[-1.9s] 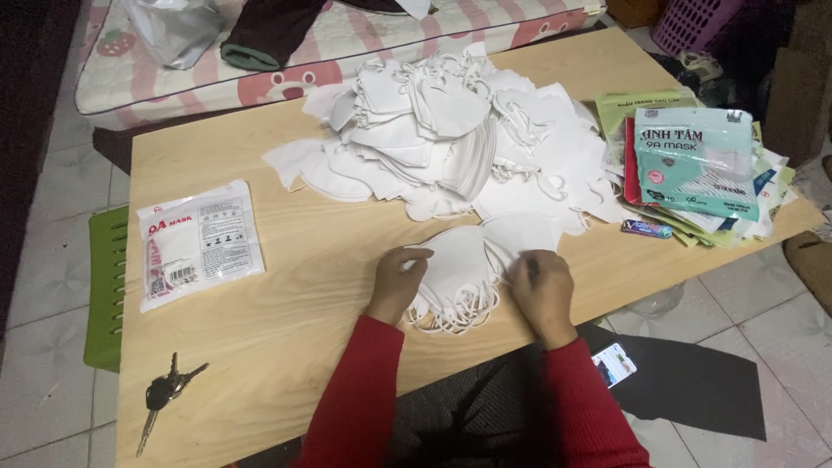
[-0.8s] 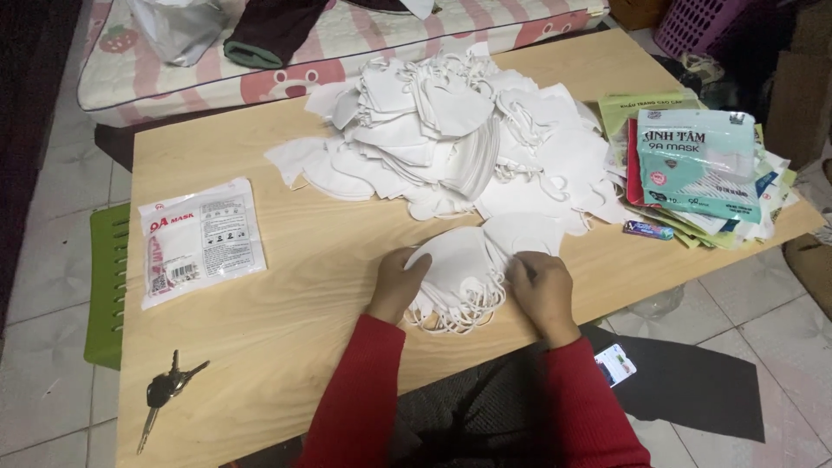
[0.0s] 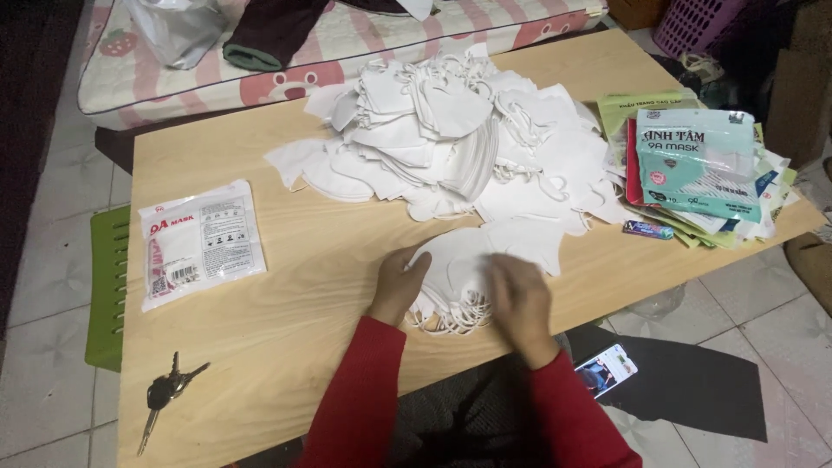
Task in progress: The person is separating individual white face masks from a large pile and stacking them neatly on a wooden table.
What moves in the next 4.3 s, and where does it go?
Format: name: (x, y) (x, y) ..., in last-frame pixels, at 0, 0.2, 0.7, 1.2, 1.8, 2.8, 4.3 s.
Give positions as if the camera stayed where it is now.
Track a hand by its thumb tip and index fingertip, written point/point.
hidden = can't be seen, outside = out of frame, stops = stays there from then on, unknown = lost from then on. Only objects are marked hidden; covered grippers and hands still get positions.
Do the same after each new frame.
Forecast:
stack of white face masks: (455, 273) (458, 273) (457, 274) (458, 274) (446, 264) (407, 242) (452, 276)
stack of white face masks: hidden hidden hidden hidden hidden (505, 252) (541, 252)
left hand: (428, 252)/(424, 248) (428, 252)/(423, 249) (428, 247)/(423, 246) (430, 252)/(426, 249) (416, 250)/(416, 238) (389, 249)/(385, 227) (426, 267)/(431, 265)
right hand: (490, 272)/(489, 260) (507, 275)/(514, 261) (511, 265)/(505, 259) (506, 269)/(512, 250) (539, 259)/(537, 251) (460, 286)/(460, 263) (479, 290)/(475, 278)

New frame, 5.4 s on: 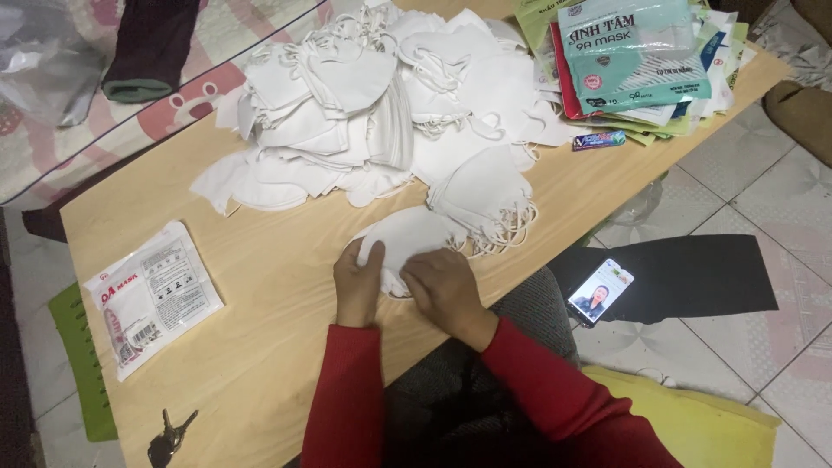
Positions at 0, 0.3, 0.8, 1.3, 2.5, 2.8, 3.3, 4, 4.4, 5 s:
left hand: (378, 243)/(376, 237) (370, 249)/(358, 226) (369, 241)/(371, 231) (368, 244)/(362, 229) (360, 234)/(370, 236) (373, 247)/(367, 235) (376, 249)/(377, 236) (371, 244)/(377, 240) (370, 250)/(365, 224) (375, 253)/(381, 238)
right hand: (409, 272)/(407, 268) (477, 224)/(477, 210) (468, 225)/(468, 216) (419, 257)/(417, 244) (406, 272)/(400, 260) (442, 251)/(438, 235) (476, 228)/(472, 215) (461, 235)/(460, 221) (486, 217)/(484, 212) (469, 235)/(482, 213)

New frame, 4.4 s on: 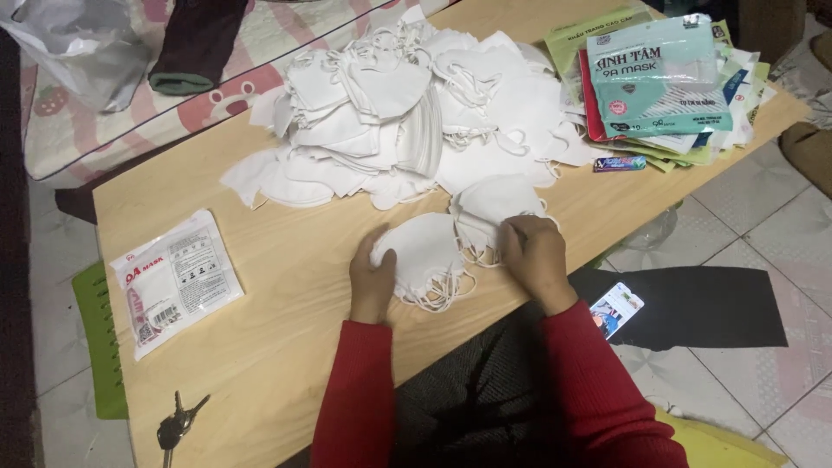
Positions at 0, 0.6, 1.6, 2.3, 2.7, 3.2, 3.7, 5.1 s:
left hand: (393, 252)/(389, 228) (396, 256)/(403, 242) (394, 253)/(392, 237) (398, 246)/(398, 243) (399, 252)/(393, 232) (393, 237)/(402, 239) (400, 248)/(395, 233) (395, 249)/(399, 247)
right hand: (506, 229)/(504, 225) (489, 246)/(503, 226) (495, 242)/(494, 233) (439, 267)/(437, 254) (494, 241)/(494, 224) (455, 254)/(450, 243) (483, 243)/(481, 225) (489, 245)/(490, 235)

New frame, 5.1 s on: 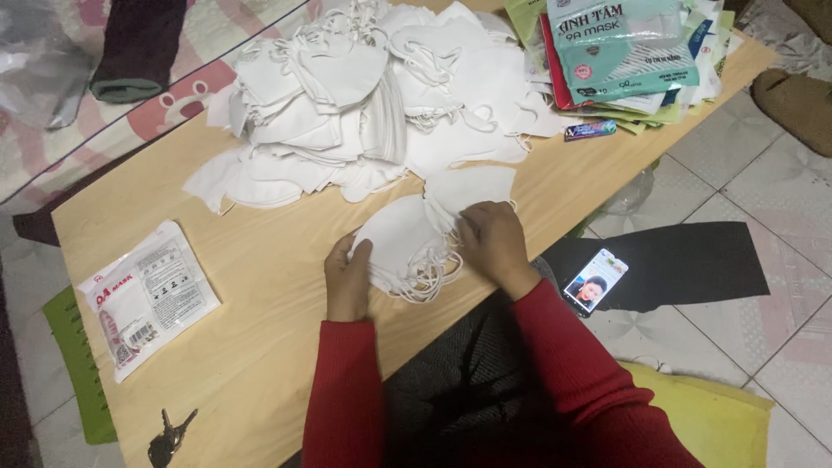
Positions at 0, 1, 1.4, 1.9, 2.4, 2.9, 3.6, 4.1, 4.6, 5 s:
stack of white face masks: (402, 242) (404, 243) (399, 241) (401, 240) (390, 241) (404, 239) (389, 239) (400, 244) (373, 236) (300, 238)
left hand: (366, 242)/(370, 240) (371, 238)/(370, 239) (370, 238)/(368, 236) (372, 241)/(356, 224) (371, 242)/(375, 243) (367, 243)/(373, 242) (371, 241)/(369, 235) (362, 240)/(354, 231) (339, 239)/(344, 228) (275, 251)/(282, 239)
right hand: (462, 227)/(462, 217) (455, 236)/(458, 217) (465, 216)/(464, 208) (468, 214)/(468, 208) (397, 266)/(392, 258) (463, 221)/(462, 214) (406, 257)/(400, 250) (469, 220)/(467, 212) (393, 260)/(387, 251) (382, 292)/(377, 267)

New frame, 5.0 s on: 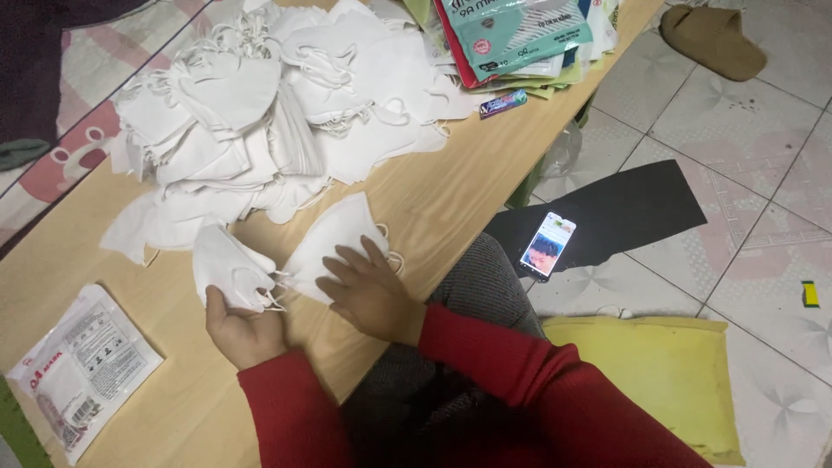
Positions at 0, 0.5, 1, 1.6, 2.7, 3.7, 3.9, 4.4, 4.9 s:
stack of white face masks: (234, 266) (322, 263) (331, 258) (327, 255) (331, 268) (334, 267) (315, 264) (305, 261) (322, 270)
stack of white face masks: (335, 243) (384, 187) (396, 183) stops
white face mask: hidden hidden hidden hidden (348, 232) (352, 231) (342, 229) (366, 218) (336, 243)
left hand: (207, 287)/(215, 272) (307, 269)/(254, 250) (303, 260)/(302, 249) (302, 262)/(306, 250) (300, 260)/(308, 252) (298, 266)/(307, 263) (273, 271)/(279, 269) (267, 273)/(262, 274) (276, 262)/(285, 254)
right hand: (330, 304)/(320, 280) (390, 214)/(394, 186) (402, 203)/(403, 198) (346, 266)/(347, 263) (345, 271)/(342, 265) (365, 253)/(375, 202) (360, 257)/(369, 209) (389, 221)/(395, 210) (354, 250)/(360, 255)

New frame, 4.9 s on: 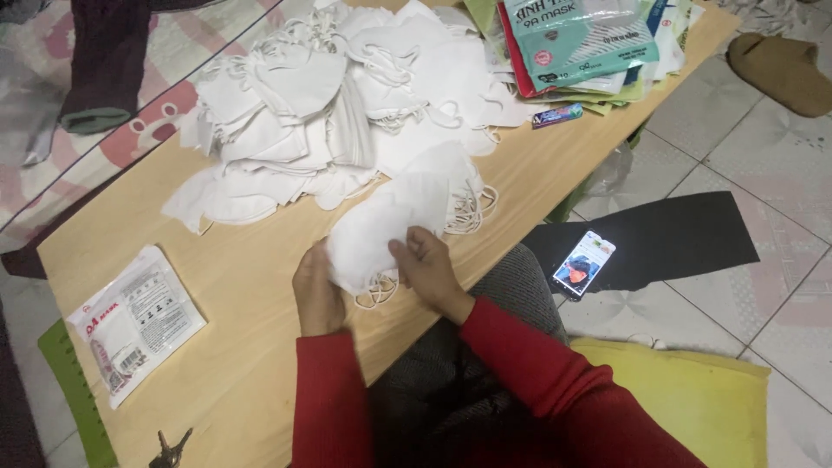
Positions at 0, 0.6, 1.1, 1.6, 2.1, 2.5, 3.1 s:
white face mask: hidden (418, 198) (400, 209) hidden hidden hidden hidden
left hand: (319, 243)/(328, 237) (333, 251)/(323, 244) (326, 248)/(325, 237) (342, 253)/(331, 237) (340, 248)/(345, 238) (340, 234)/(345, 232) (341, 251)/(338, 230)
right hand: (393, 240)/(397, 246) (427, 205)/(440, 182) (435, 197)/(433, 190) (423, 207)/(425, 184) (446, 193)/(453, 186) (373, 264)/(375, 254) (445, 214)/(441, 200)

